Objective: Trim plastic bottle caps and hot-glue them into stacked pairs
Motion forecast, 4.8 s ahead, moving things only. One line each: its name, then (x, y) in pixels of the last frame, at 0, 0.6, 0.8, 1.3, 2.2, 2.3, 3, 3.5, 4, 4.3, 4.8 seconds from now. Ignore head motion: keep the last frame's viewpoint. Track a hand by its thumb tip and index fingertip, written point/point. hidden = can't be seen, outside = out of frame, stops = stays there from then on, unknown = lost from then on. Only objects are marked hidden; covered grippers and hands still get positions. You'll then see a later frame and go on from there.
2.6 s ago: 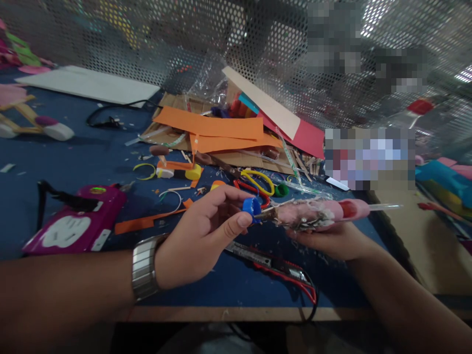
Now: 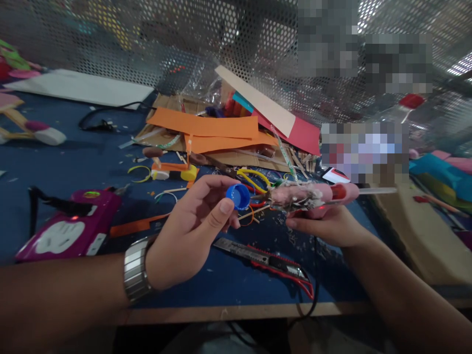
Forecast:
blue bottle cap: (237, 198) (241, 202) (240, 202) (243, 206) (244, 208) (245, 209) (244, 210) (248, 211) (250, 211) (251, 214) (252, 216)
green bottle cap: (280, 187) (280, 187) (280, 187) (280, 187) (280, 187) (280, 187) (280, 187) (276, 196) (279, 208) (274, 213) (274, 216)
pink hot glue gun: (313, 198) (315, 187) (323, 169) (358, 199) (347, 212) (346, 210) (350, 213) (356, 217) stops
left hand: (239, 196)/(237, 189) (246, 197)/(241, 196) (248, 198)/(238, 195) (257, 213)/(238, 200) (257, 216)/(240, 202) (255, 213)/(240, 201) (255, 213)/(240, 202) (255, 220)/(246, 205) (259, 219)/(250, 205) (264, 221)/(252, 207) (263, 226)/(253, 207)
right hand: (283, 222)/(282, 209) (286, 213)/(294, 215) (326, 183)/(311, 198) (350, 225)/(343, 211) (349, 222)/(348, 229) (354, 217)/(355, 219) (278, 186)/(267, 171) (269, 208)/(280, 193) (269, 227)/(272, 199) (264, 235)/(271, 204) (263, 237)/(271, 207)

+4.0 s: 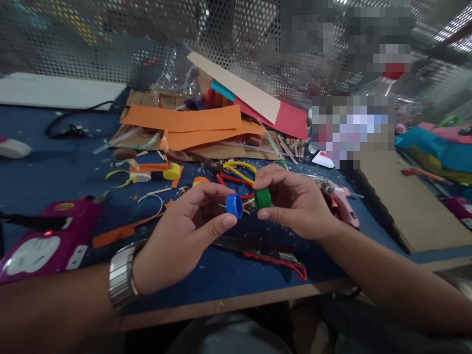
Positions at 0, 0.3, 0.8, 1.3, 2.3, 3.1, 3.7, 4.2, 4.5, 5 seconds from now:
blue bottle cap: (235, 206) (235, 209) (236, 210) (240, 214) (237, 212) (236, 211) (233, 205) (235, 210) (235, 211) (231, 209)
green bottle cap: (263, 199) (258, 205) (258, 207) (254, 213) (259, 209) (262, 202) (261, 198) (259, 200) (260, 204) (263, 206)
left hand: (243, 213)/(234, 199) (247, 214)/(236, 200) (248, 219)/(237, 201) (247, 224)/(237, 203) (243, 222)/(235, 203) (243, 220)/(233, 203) (238, 209)/(232, 198) (244, 221)/(230, 200) (242, 224)/(231, 202) (236, 219)/(229, 198)
right hand: (254, 219)/(254, 191) (249, 228)/(254, 196) (248, 230)/(254, 199) (244, 236)/(249, 207) (250, 236)/(258, 199) (255, 225)/(265, 192) (257, 217)/(258, 186) (263, 200)/(258, 190) (262, 193)/(251, 202) (261, 190)/(252, 193)

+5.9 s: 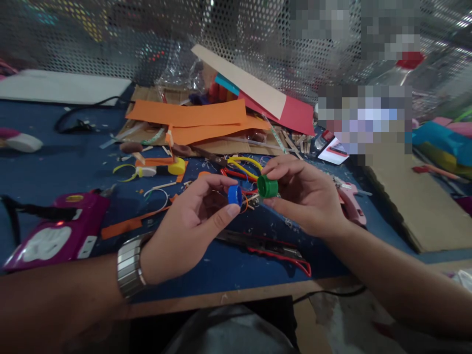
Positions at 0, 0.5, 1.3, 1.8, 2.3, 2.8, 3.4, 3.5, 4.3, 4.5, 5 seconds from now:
blue bottle cap: (235, 196) (240, 203) (240, 202) (239, 202) (241, 204) (240, 203) (236, 201) (236, 200) (238, 202) (246, 209) (250, 216)
green bottle cap: (268, 187) (253, 205) (252, 205) (256, 202) (252, 205) (256, 200) (259, 199) (257, 199) (264, 178) (259, 185) (255, 192)
left hand: (240, 203)/(236, 187) (248, 212)/(240, 196) (249, 211)/(240, 193) (247, 209)/(240, 192) (249, 214)/(240, 196) (247, 214)/(239, 194) (238, 212)/(236, 191) (239, 212)/(237, 190) (244, 210)/(242, 191) (251, 220)/(250, 197) (257, 231)/(258, 207)
right hand: (263, 202)/(268, 182) (251, 220)/(251, 201) (251, 218)/(250, 201) (254, 218)/(254, 196) (249, 221)/(250, 202) (254, 219)/(253, 191) (259, 202)/(255, 199) (258, 200)/(256, 199) (260, 192)/(267, 170) (258, 202)/(256, 175) (254, 210)/(250, 186)

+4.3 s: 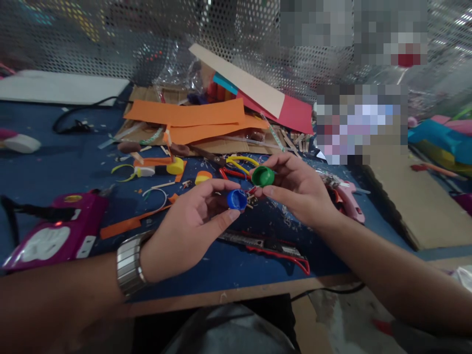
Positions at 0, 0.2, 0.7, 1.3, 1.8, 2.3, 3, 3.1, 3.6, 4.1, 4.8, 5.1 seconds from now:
blue bottle cap: (237, 201) (244, 208) (248, 215) (246, 213) (251, 225) (248, 224) (250, 232) (250, 231) (248, 228) (249, 228) (248, 227) (247, 225)
green bottle cap: (263, 177) (257, 184) (253, 191) (249, 187) (249, 191) (249, 192) (248, 200) (248, 199) (247, 198) stops
left hand: (243, 209)/(240, 190) (249, 218)/(248, 196) (255, 230)/(256, 205) (253, 225)/(251, 200) (259, 244)/(260, 215) (256, 245)/(249, 217) (256, 252)/(253, 222) (256, 255)/(254, 222) (252, 252)/(254, 218) (255, 247)/(251, 220) (253, 243)/(250, 218) (252, 240)/(250, 217)
right hand: (258, 191)/(265, 169) (256, 201)/(254, 174) (252, 209)/(248, 185) (257, 200)/(254, 203) (254, 204)/(257, 204) (254, 203)/(257, 199) (257, 208)/(261, 203) (259, 200)/(261, 197) (259, 191)/(262, 192) (255, 211)/(253, 208) (253, 207)/(254, 211) (251, 208)/(251, 213)

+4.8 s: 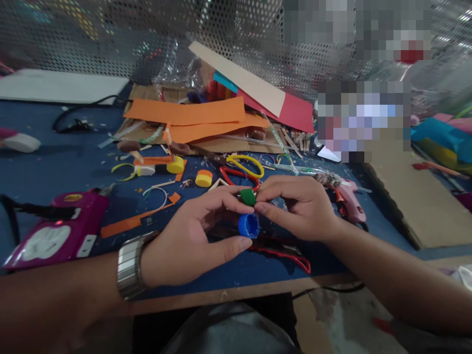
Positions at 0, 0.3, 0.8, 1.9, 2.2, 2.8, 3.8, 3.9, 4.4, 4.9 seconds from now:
blue bottle cap: (249, 226) (248, 224) hidden (261, 225) stops
green bottle cap: (248, 197) (245, 196) (241, 200) (239, 198) (241, 202) (246, 216) (245, 211) (247, 213) (237, 196) (229, 186)
left hand: (253, 242)/(250, 217) (253, 239)/(250, 216) (249, 225)/(240, 223) (242, 195)/(234, 191) (247, 202)/(238, 193) (258, 234)/(246, 208) (250, 219)/(243, 204) (250, 220)/(245, 204) (234, 190)/(240, 186) (229, 185)/(228, 177)
right hand: (254, 207)/(254, 210) (251, 208)/(251, 212) (250, 208)/(247, 213) (258, 203)/(264, 217) (252, 211)/(256, 210) (256, 215)/(251, 216) (252, 208)/(254, 210) (254, 207)/(257, 213) (271, 183)/(272, 202) (251, 204)/(246, 201)

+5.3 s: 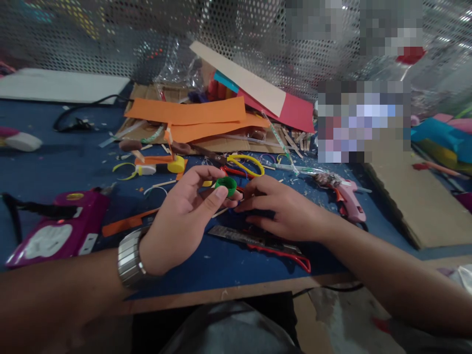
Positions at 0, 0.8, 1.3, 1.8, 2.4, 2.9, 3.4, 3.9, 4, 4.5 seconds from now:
blue bottle cap: (257, 211) (247, 188) (242, 207) (242, 209) (243, 208) (246, 210) (242, 211) (244, 207) (245, 209) (235, 195)
green bottle cap: (226, 187) (219, 197) hidden hidden hidden hidden hidden hidden hidden hidden
left hand: (233, 184)/(222, 179) (238, 200)/(226, 182) (250, 218)/(246, 198) (252, 221)/(243, 204) (252, 220)/(248, 202) (255, 222)/(254, 206) (259, 224)/(251, 205) (258, 217)/(254, 210) (258, 218)/(254, 213) (246, 193)/(245, 197)
right hand: (248, 216)/(238, 217) (253, 197)/(253, 199) (251, 219)/(249, 216) (250, 219)/(254, 222) (252, 221)/(251, 220) (253, 224)/(257, 221) (250, 223)/(255, 224) (253, 214)/(259, 214) (257, 206)/(261, 208) (251, 203)/(262, 200)

